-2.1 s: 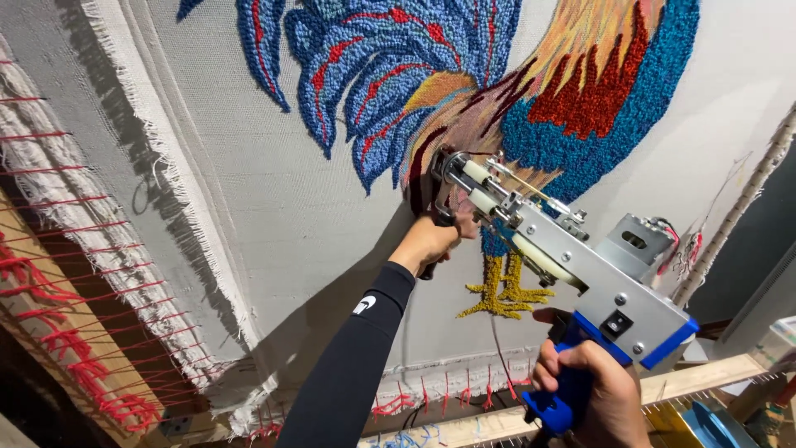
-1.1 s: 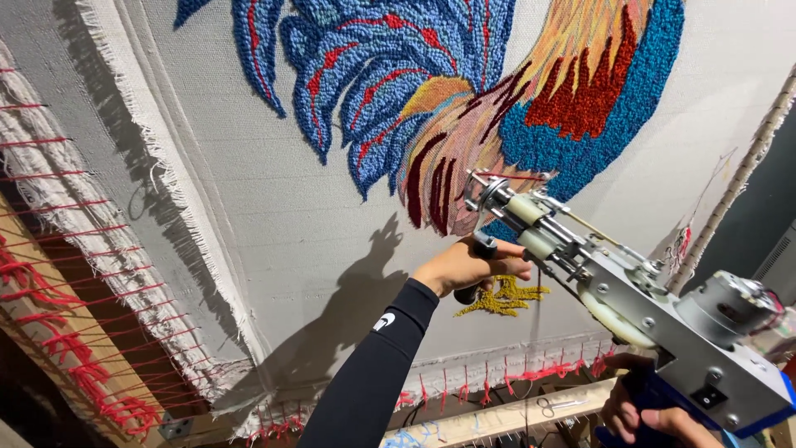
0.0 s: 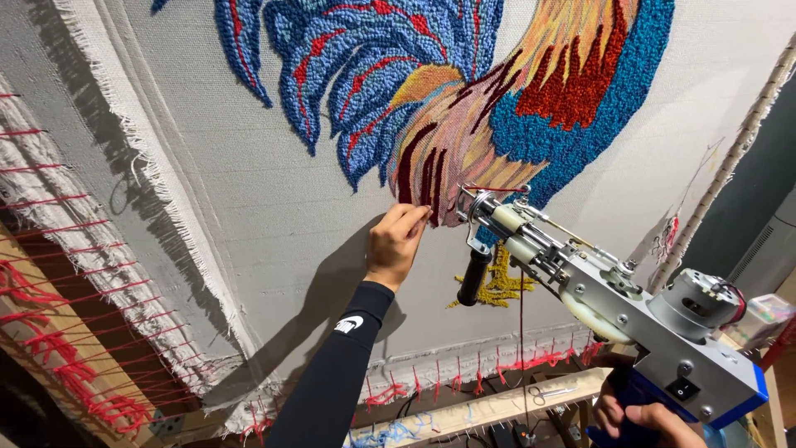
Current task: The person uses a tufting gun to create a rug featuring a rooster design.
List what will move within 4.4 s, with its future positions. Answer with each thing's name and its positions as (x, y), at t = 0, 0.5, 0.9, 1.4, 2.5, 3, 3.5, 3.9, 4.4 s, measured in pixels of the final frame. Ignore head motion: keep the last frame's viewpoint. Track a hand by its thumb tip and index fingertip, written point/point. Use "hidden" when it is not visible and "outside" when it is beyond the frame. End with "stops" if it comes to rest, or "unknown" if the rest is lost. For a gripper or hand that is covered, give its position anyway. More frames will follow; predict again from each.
silver and blue tufting gun: (622, 314) (614, 313) (602, 319) (600, 320) (578, 301) (523, 290) (515, 288) stops
left hand: (429, 217)/(425, 206) (453, 246)/(440, 253) (495, 284)/(491, 276) (500, 298)/(492, 300) (489, 281)/(489, 290) (459, 252)/(458, 261) (456, 246)/(453, 254) (452, 244)/(447, 257) (451, 240)/(448, 250)
right hand: (638, 415)/(608, 381) (634, 411)/(602, 369) (625, 416)/(606, 418) (624, 416)/(601, 394) (610, 391)/(596, 361) (539, 373)/(549, 354) (527, 362)/(529, 345) (525, 361)/(530, 351) (521, 359)/(518, 340)

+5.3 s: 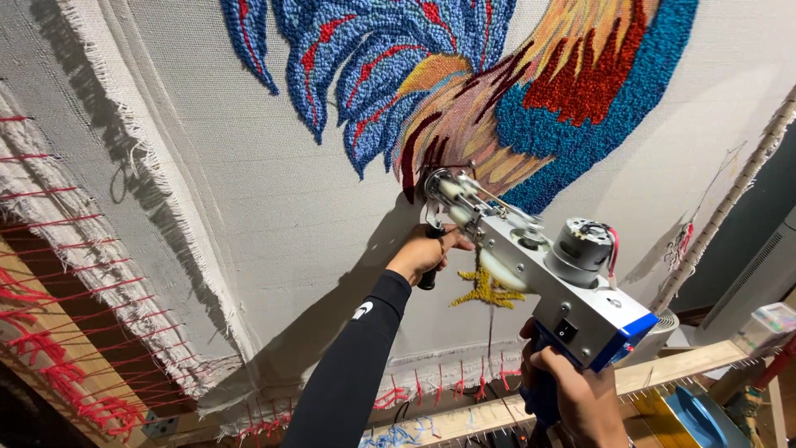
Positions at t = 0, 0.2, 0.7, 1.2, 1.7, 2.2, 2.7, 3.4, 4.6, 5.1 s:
silver and blue tufting gun: (541, 274) (544, 272) (548, 268) (557, 263) (563, 256) (591, 261) (675, 291) (618, 302) (548, 282) (545, 272)
left hand: (464, 236)/(470, 248) (464, 229)/(470, 242) (465, 227)/(472, 235) (467, 222)/(474, 241) (466, 215)/(471, 223) (483, 220)/(482, 224) (542, 247)/(551, 253) (503, 288)/(510, 290) (469, 248)/(465, 245) (463, 235)/(463, 237)
right hand: (543, 353)/(535, 332) (546, 348)/(534, 326) (551, 344)/(540, 325) (560, 342)/(544, 326) (561, 333)/(545, 321) (592, 345)/(565, 319) (698, 415)/(639, 357) (654, 399)/(620, 370) (555, 365)/(546, 350) (548, 351)/(534, 331)

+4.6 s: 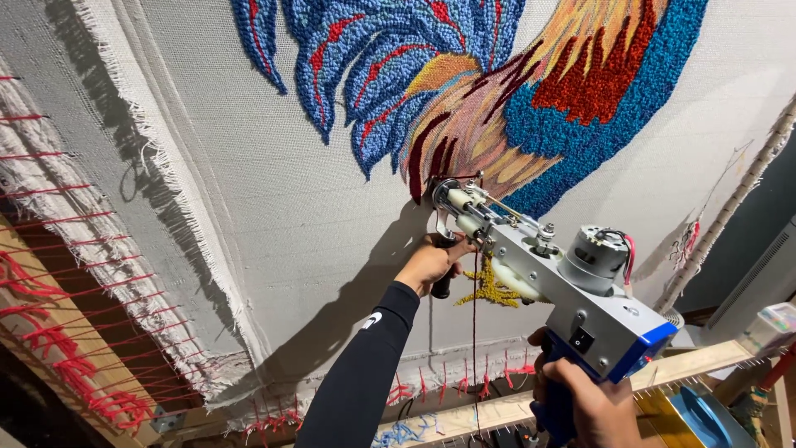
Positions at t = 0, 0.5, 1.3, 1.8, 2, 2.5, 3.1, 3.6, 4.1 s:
silver and blue tufting gun: (553, 280) (551, 271) (562, 264) (570, 256) (575, 252) (628, 283) (680, 320) (653, 323) (652, 324)
left hand: (474, 246)/(470, 242) (469, 233)/(468, 235) (478, 227)/(479, 241) (482, 217)/(486, 230) (482, 217)/(486, 233) (515, 251)/(519, 245) (558, 265)/(554, 267) (496, 246)/(468, 228) (442, 196)/(440, 189)
right hand: (561, 363)/(551, 348) (554, 349)/(540, 329) (562, 343)/(547, 323) (568, 336)/(551, 319) (570, 339)/(555, 318) (644, 393)/(611, 369) (684, 421)/(630, 369) (665, 429)/(617, 370) (664, 441)/(629, 389)

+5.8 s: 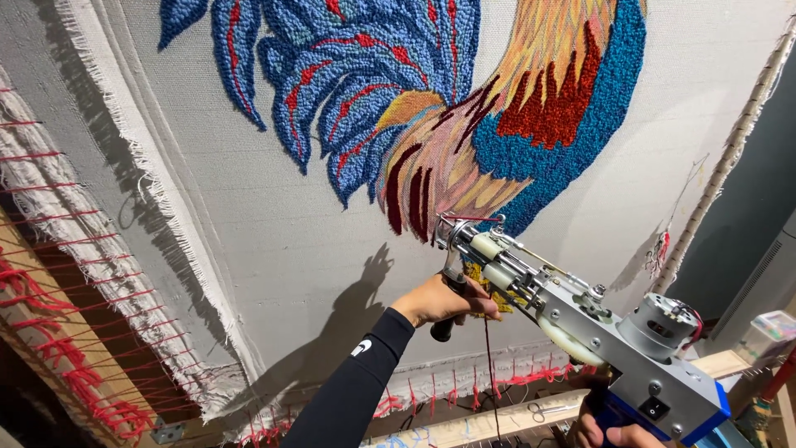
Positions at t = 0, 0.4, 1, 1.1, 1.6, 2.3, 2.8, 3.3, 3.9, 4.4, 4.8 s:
silver and blue tufting gun: (595, 333) (591, 330) (572, 318) (571, 317) (564, 309) (495, 298) (503, 296) (565, 294) (617, 304) (610, 298) (601, 300)
left hand: (490, 305)/(491, 310) (481, 298)/(486, 302) (470, 306)/(476, 310) (473, 308)/(475, 311) (467, 304)/(470, 308) (446, 262)/(444, 273) (448, 258)/(447, 263) (475, 277)/(484, 279) (492, 278)/(498, 267) (422, 229)/(413, 215) (411, 231)/(409, 223)

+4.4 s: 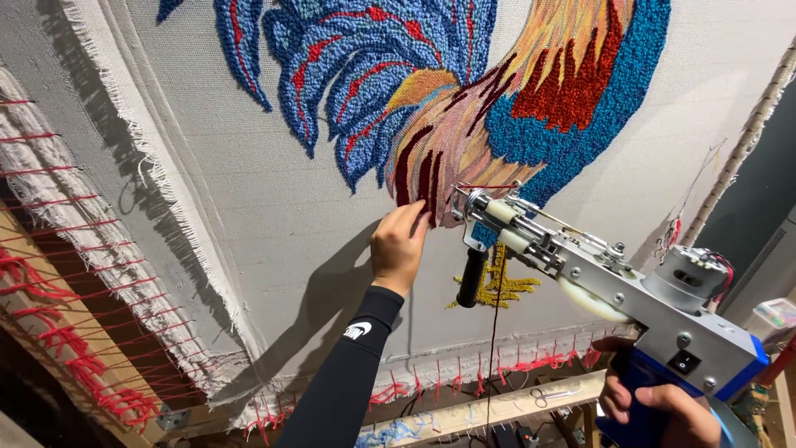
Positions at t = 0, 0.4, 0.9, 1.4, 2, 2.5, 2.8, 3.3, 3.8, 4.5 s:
silver and blue tufting gun: (618, 289) (610, 291) (594, 287) (595, 279) (596, 276) (588, 270) (553, 263) (530, 276) (563, 279) (609, 282)
left hand: (428, 217)/(419, 203) (417, 219)/(415, 211) (487, 277)/(488, 264) (490, 271)/(494, 277) (490, 274)/(493, 284) (486, 275)/(490, 284) (475, 252)/(481, 259) (460, 241)/(464, 243) (470, 252)/(473, 251) (494, 267)/(503, 269)
right hand: (649, 394)/(607, 357) (645, 397)/(594, 350) (630, 382)/(589, 353) (637, 371)/(596, 341) (640, 366)/(615, 350) (630, 360)/(607, 347) (576, 355)/(550, 321) (546, 357)/(558, 335) (597, 367)/(589, 355) (643, 385)/(618, 355)

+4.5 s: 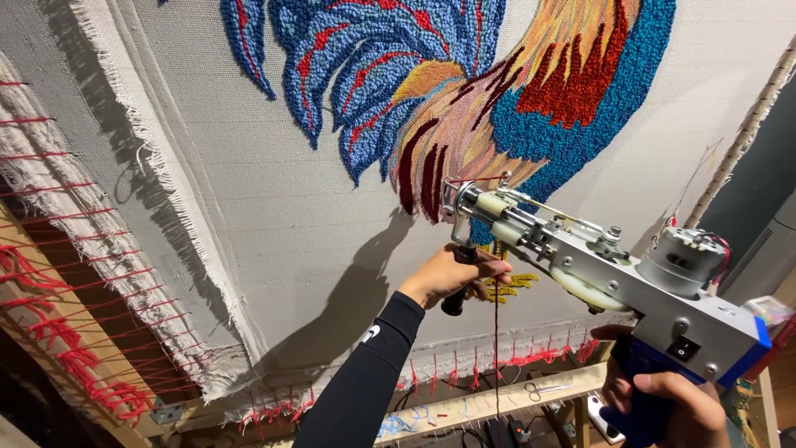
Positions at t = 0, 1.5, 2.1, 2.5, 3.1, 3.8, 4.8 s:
silver and blue tufting gun: (616, 281) (536, 274) (578, 270) (606, 283) (626, 287) (601, 272) (545, 260)
left hand: (500, 265)/(509, 267) (465, 238)/(459, 255) (481, 248)/(480, 254) (501, 260)/(504, 257) (509, 272)/(507, 273) (499, 271)/(494, 274) (473, 230)/(463, 250)
right hand: (647, 384)/(622, 354) (550, 360)/(551, 352) (597, 361)/(569, 327) (637, 380)/(612, 351) (660, 389)/(609, 350) (644, 385)/(635, 366) (574, 354)/(573, 336)

